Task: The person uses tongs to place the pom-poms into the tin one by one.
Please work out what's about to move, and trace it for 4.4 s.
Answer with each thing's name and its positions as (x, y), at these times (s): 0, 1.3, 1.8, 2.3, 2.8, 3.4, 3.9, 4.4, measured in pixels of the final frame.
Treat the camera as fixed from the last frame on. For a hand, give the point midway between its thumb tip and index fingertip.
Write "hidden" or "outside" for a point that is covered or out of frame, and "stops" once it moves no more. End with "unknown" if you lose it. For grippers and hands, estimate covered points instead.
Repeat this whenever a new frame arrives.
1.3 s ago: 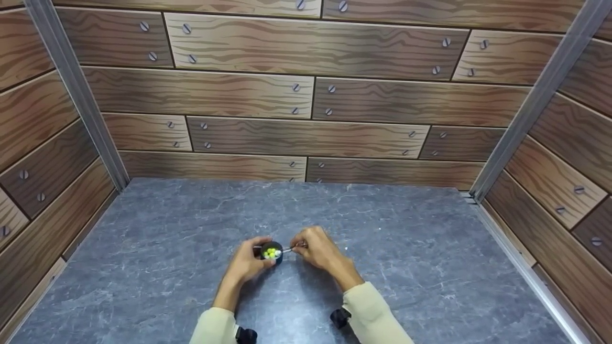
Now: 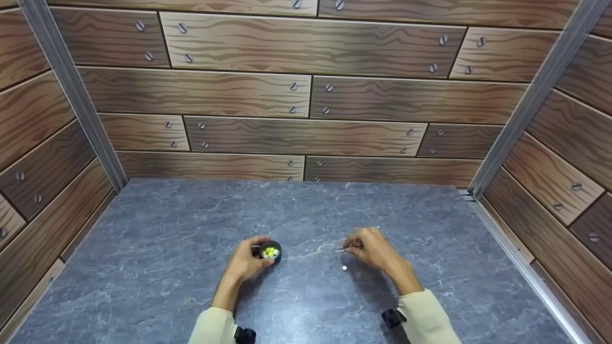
small metal tongs: (348, 248) (362, 259) (362, 261) (359, 263) (357, 263) (356, 262) (352, 260) (344, 254)
white pom-pom: (344, 268) (344, 268) (344, 268) (344, 268) (345, 267) (343, 268) (339, 266) (331, 259)
right hand: (353, 251) (366, 262) (367, 262) (366, 264) (366, 264) (364, 264) (362, 262) (354, 256)

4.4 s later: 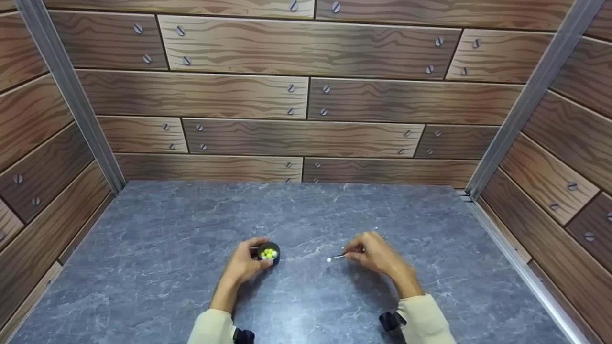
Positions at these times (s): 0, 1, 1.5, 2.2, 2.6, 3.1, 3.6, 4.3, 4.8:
small metal tongs: (342, 255) (304, 246) (290, 246) (283, 246) (291, 241) (325, 231) (352, 233) (365, 235) hidden
white pom-pom: (329, 260) (290, 251) (275, 251) hidden hidden hidden hidden hidden hidden
right hand: (352, 257) (314, 248) (299, 248) (290, 248) (300, 243) (333, 235) (363, 238) (375, 240) unknown

